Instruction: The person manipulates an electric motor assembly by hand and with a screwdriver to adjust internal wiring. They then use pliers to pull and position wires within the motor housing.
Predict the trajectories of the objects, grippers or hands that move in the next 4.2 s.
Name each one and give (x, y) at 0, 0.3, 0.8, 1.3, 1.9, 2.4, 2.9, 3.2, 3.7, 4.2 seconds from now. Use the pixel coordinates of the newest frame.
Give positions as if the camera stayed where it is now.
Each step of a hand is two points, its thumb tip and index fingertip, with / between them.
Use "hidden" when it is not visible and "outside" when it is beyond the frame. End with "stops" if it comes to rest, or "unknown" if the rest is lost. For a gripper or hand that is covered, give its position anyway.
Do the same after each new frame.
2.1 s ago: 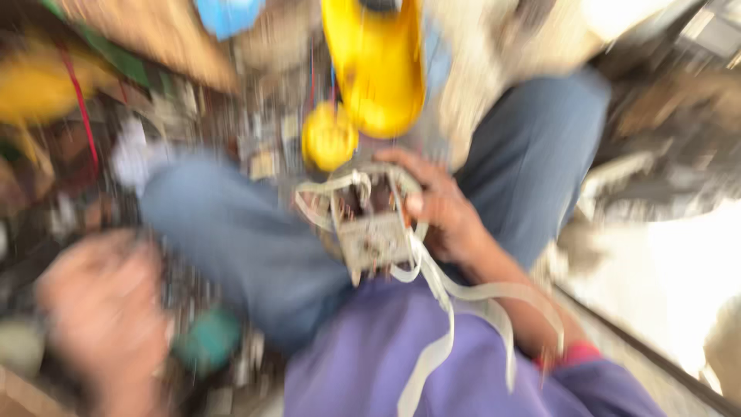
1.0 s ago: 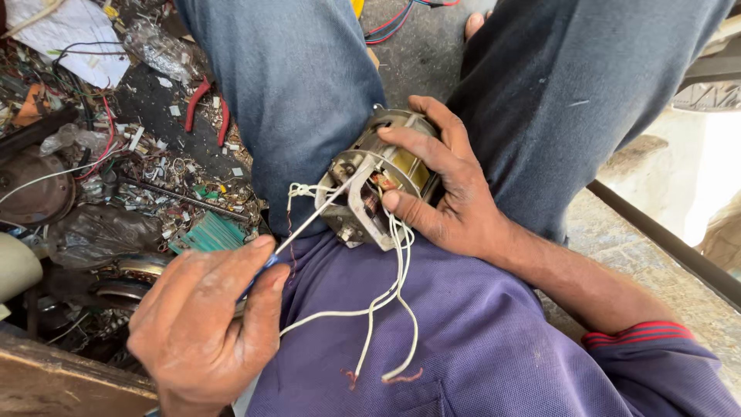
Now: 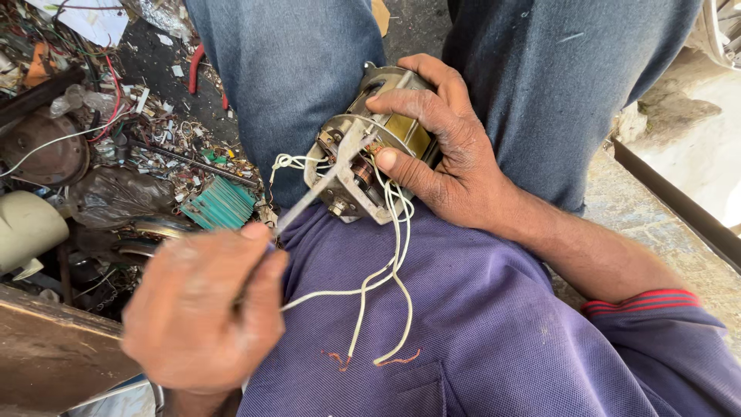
electric motor with white wires: (373, 144) (390, 141) (392, 143) (397, 143) (391, 149) (355, 183) (334, 179) (351, 168) (352, 181) (362, 195)
blue-handled screwdriver: (285, 220) (398, 119) (410, 117) (408, 105) (388, 103) (245, 88) (202, 73) (213, 58) (194, 71) (264, 110)
left hand: (285, 232)/(257, 208) (370, 141)/(354, 119) (395, 145)/(356, 143) (381, 134)/(361, 126) (369, 117)/(352, 117) (280, 121)/(282, 118) (237, 94)/(254, 99) (244, 74)/(261, 70) (239, 89)/(256, 89) (271, 137)/(266, 128)
right hand: (386, 163)/(381, 116) (383, 161)/(380, 111) (385, 160)/(380, 102) (387, 155)/(379, 109) (384, 157)/(374, 111) (392, 155)/(367, 117) (404, 275)/(347, 106) (359, 243)/(346, 92) (357, 186)/(363, 94) (360, 207)/(348, 122)

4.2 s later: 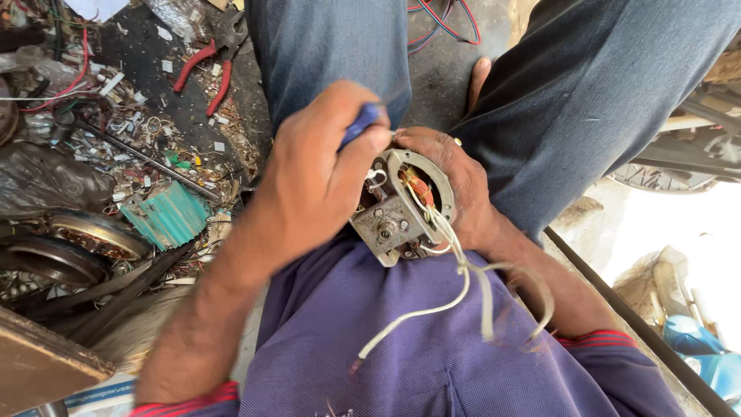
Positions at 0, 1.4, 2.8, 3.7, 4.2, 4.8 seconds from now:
electric motor with white wires: (403, 203) (401, 214) (394, 215) (395, 217) (394, 218) (397, 212)
blue-handled screwdriver: (376, 109) (436, 152) (353, 223) (383, 214) (377, 211) (380, 199)
left hand: (377, 131)/(370, 124) (398, 150)/(398, 139) (350, 241)/(333, 221) (351, 267)/(365, 215) (358, 255)/(351, 225) (352, 241)/(364, 199)
right hand: (397, 213)/(407, 140) (393, 230)/(406, 147) (392, 245)/(407, 154) (391, 231)/(406, 153) (393, 234)/(410, 155) (393, 237)/(415, 151)

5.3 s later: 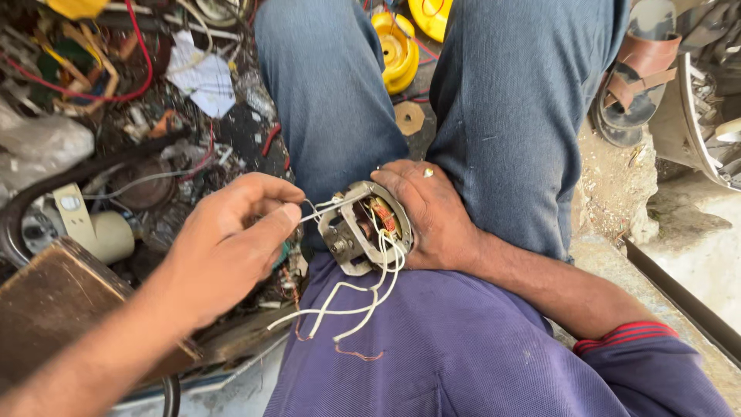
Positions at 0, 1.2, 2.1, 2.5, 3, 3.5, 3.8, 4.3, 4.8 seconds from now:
electric motor with white wires: (365, 227) (365, 227) (367, 225) (372, 214) (370, 218) (365, 217) (364, 217) (371, 209) (361, 216)
blue-handled screwdriver: (303, 219) (316, 218) (305, 218) (349, 185) (347, 190) (345, 189) (315, 200) (347, 183) (321, 200)
left hand: (299, 223)/(303, 211) (315, 222)/(316, 205) (321, 232)/(326, 200) (310, 234)/(332, 193) (307, 232)/(329, 194) (314, 213)/(333, 193) (305, 214)/(312, 197) (318, 224)/(335, 190) (318, 202)/(343, 190)
right hand: (374, 248)/(377, 177) (372, 248)/(377, 173) (370, 241)/(377, 169) (373, 242)/(381, 164) (371, 238)/(377, 165) (369, 236)/(375, 164) (369, 238)/(376, 165) (367, 237)/(378, 157) (364, 236)/(374, 161)

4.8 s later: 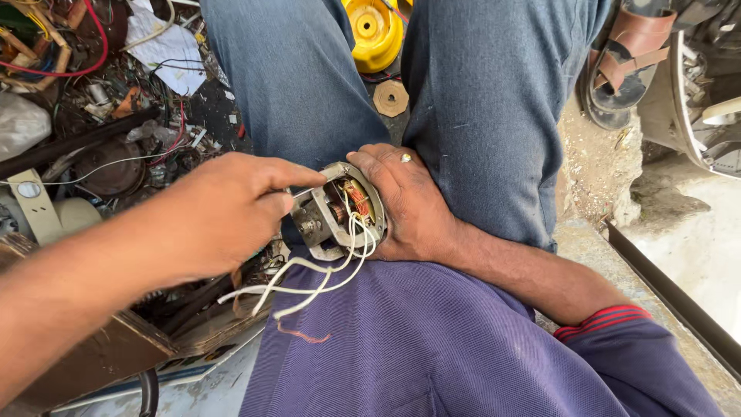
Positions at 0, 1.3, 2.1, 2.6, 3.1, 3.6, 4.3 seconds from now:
blue-handled screwdriver: (296, 195) (327, 171) (315, 173) (288, 192) (293, 187) (297, 182) (238, 198)
left hand: (292, 197)/(320, 183) (288, 211)/(302, 172) (275, 210)/(295, 168) (282, 188)/(286, 182) (286, 196)/(294, 156) (286, 191)/(278, 180) (233, 202)/(234, 178)

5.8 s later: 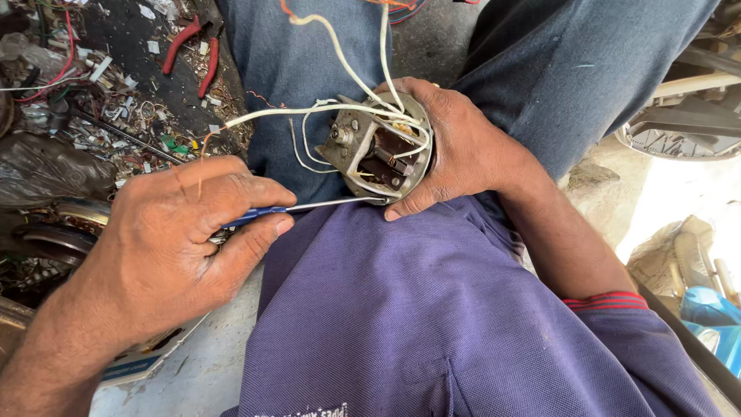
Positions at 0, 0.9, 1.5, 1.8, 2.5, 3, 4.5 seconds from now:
electric motor with white wires: (377, 146) (388, 147) (387, 163) (375, 168) (377, 166) (377, 160) (381, 165)
blue-handled screwdriver: (289, 208) (369, 213) (341, 222) (226, 158) (290, 129) (318, 127) (349, 113)
left hand: (286, 230)/(283, 203) (339, 257)/(346, 224) (292, 262)/(307, 236) (213, 179)/(218, 147) (290, 128)/(291, 131) (320, 134)/(346, 118) (317, 123)/(334, 93)
right hand: (394, 220)/(377, 96) (397, 216)/(384, 97) (393, 224)/(392, 99) (380, 214)/(385, 100) (382, 196)/(395, 97) (382, 206)/(402, 96) (385, 207)/(404, 99)

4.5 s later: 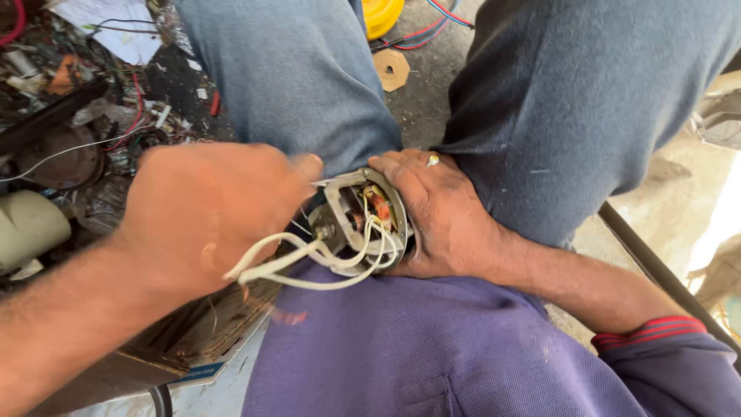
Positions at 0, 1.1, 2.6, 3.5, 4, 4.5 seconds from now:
electric motor with white wires: (361, 221) (353, 228) (354, 222) outside outside outside
blue-handled screwdriver: (317, 184) (290, 202) hidden hidden hidden hidden
left hand: (287, 200)/(300, 169) (270, 206)/(281, 174) (270, 98)/(266, 82) outside unknown
right hand: (373, 257)/(372, 158) (368, 260)/(363, 164) (369, 262)/(359, 161) (722, 226)/outside outside (707, 299)/outside

